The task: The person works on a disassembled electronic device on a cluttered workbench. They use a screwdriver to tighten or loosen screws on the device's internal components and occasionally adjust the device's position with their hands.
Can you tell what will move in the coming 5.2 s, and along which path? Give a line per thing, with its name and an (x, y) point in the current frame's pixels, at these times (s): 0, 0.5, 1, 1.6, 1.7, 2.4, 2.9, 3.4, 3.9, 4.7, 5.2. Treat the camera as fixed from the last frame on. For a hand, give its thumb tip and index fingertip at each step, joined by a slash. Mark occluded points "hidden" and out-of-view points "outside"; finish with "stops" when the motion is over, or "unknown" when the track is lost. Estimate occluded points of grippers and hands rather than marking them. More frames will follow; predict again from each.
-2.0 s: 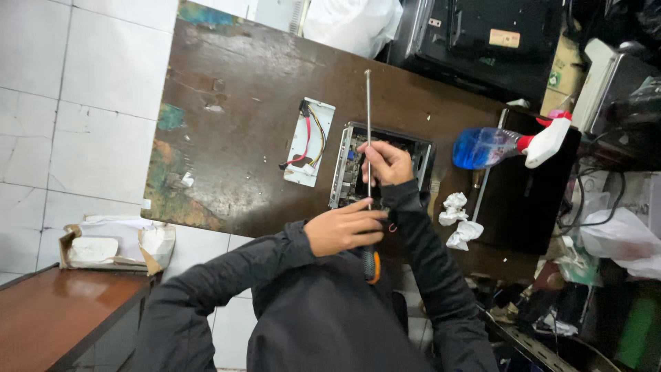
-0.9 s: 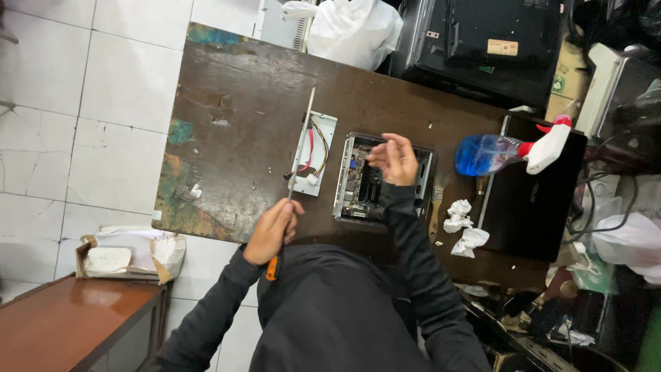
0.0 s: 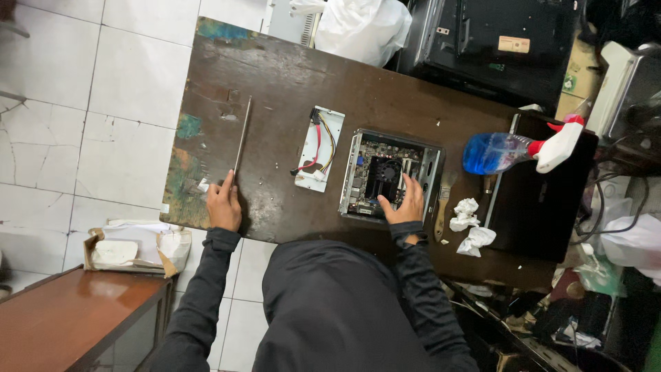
left hand: (234, 188)/(232, 172) (235, 182)/(210, 165) (350, 171)/(350, 150) (353, 171)/(355, 152) (353, 171)/(356, 152) (358, 174)/(356, 152) (356, 172)/(355, 152) (356, 172)/(356, 153) (335, 183)/(339, 164) (337, 217)/(334, 205) (338, 214)/(339, 195)
right hand: (378, 195)/(405, 173) (384, 194)/(401, 179) (389, 193)/(396, 189) (391, 197)/(396, 192) (390, 198)/(396, 192) (387, 169)/(410, 150) (378, 167)/(405, 150) (379, 167)/(405, 153) (377, 168)/(404, 154) (394, 207)/(393, 152) (393, 201)/(379, 176)

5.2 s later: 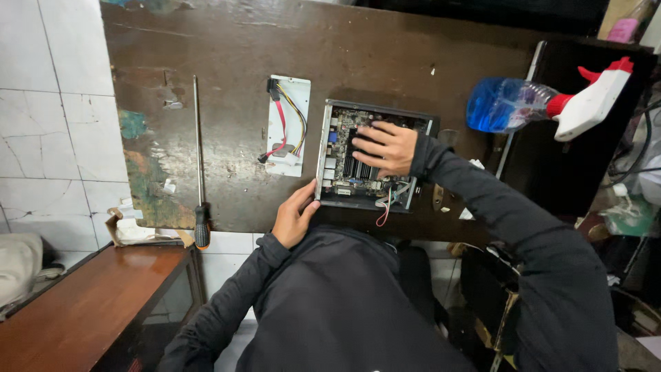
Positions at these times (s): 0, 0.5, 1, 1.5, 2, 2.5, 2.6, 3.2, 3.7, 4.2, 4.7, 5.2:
left hand: (316, 201)/(315, 180) (319, 202)/(317, 181) (320, 203)/(318, 180) (319, 203)/(317, 183) (320, 203)/(316, 182) (307, 198)/(305, 174) (288, 190)/(285, 173) (233, 182)/(226, 171) (238, 181)/(232, 172) (250, 183)/(253, 180) (313, 193)/(315, 188) (204, 97)/(201, 92)

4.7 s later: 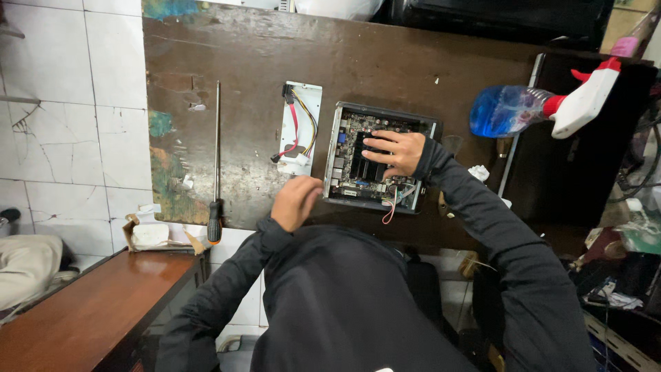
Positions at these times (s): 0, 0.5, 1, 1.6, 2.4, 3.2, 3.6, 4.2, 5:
long screwdriver with orange and black handle: (218, 163) (218, 163) hidden hidden hidden (225, 160) (226, 162) (225, 163) (276, 206)
left hand: (321, 190)/(324, 184) (226, 100)/(224, 95) (229, 83)/(224, 80) (227, 84)/(224, 78) (229, 84)/(224, 79) (230, 94)/(211, 76) (231, 151)/(216, 152) (229, 151)/(222, 153) (283, 208)/(281, 203)

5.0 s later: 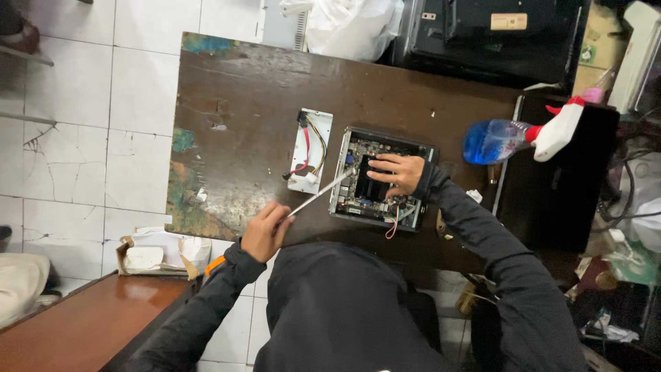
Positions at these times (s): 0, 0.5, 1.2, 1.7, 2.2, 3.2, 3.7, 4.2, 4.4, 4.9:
long screwdriver with orange and black handle: (284, 219) (260, 215) (263, 195) (274, 191) (307, 198) (330, 202) (339, 210) (302, 217) (305, 218) (279, 211)
left hand: (293, 218)/(291, 214) (280, 215)/(279, 216) (296, 203)/(295, 203) (306, 200)/(309, 202) (332, 209)/(329, 210) (353, 212)/(345, 207) (357, 212)/(350, 213) (335, 216)/(327, 214) (335, 217)/(329, 216) (319, 206)/(319, 203)

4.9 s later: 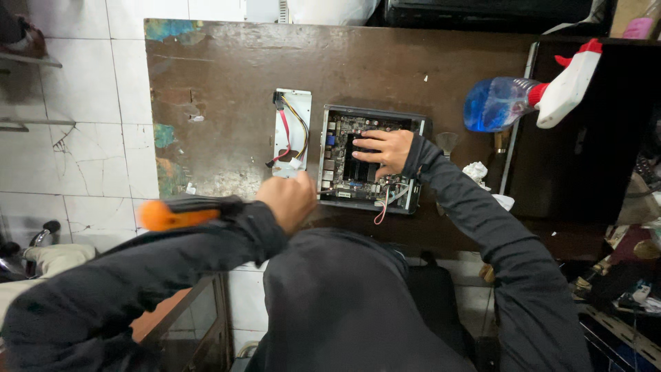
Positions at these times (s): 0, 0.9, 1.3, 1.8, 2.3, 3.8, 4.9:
long screwdriver with orange and black handle: (258, 205) (318, 149) (334, 131) (443, 229) (482, 218) (436, 201) (427, 218)
open mini PC case with motherboard: (372, 158) (372, 158) (372, 158) (372, 158) (372, 158) (378, 166) (382, 174)
left hand: (301, 196)/(301, 192) (330, 132)/(347, 146) (345, 113)/(363, 120) (415, 190)/(451, 182) (362, 195)/(312, 162) (340, 170)/(319, 146) (371, 191)/(323, 147)
right hand: (372, 182)/(355, 155) (379, 184)/(371, 153) (387, 181)/(370, 151) (449, 254)/(456, 231) (485, 222)/(466, 196) (427, 198)/(423, 201) (421, 224)/(408, 200)

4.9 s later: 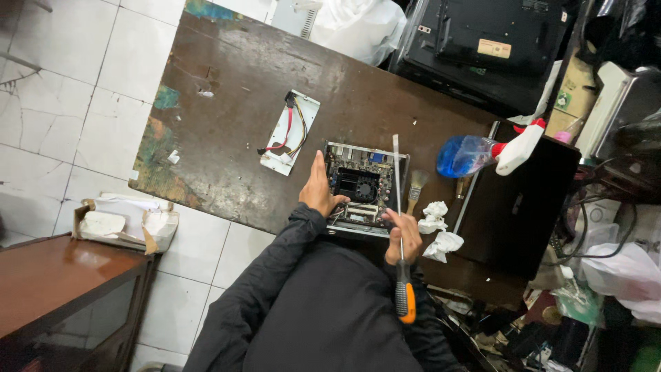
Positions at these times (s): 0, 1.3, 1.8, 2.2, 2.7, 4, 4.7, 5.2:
long screwdriver with orange and black handle: (400, 227) (365, 227) (362, 223) (395, 241) (418, 239) (413, 246) (412, 247) (404, 251)
left hand: (349, 203)/(318, 151) (347, 203)/(320, 155) (348, 204)/(320, 155) (346, 203)/(323, 153) (347, 201)/(337, 170) (347, 200)/(335, 173) stops
right hand: (395, 231)/(385, 211) (358, 208)/(348, 197) (356, 204)/(346, 195) (392, 229)/(377, 218) (426, 230)/(404, 221) (421, 235)/(401, 227) (419, 237)/(399, 228) (408, 240)/(391, 229)

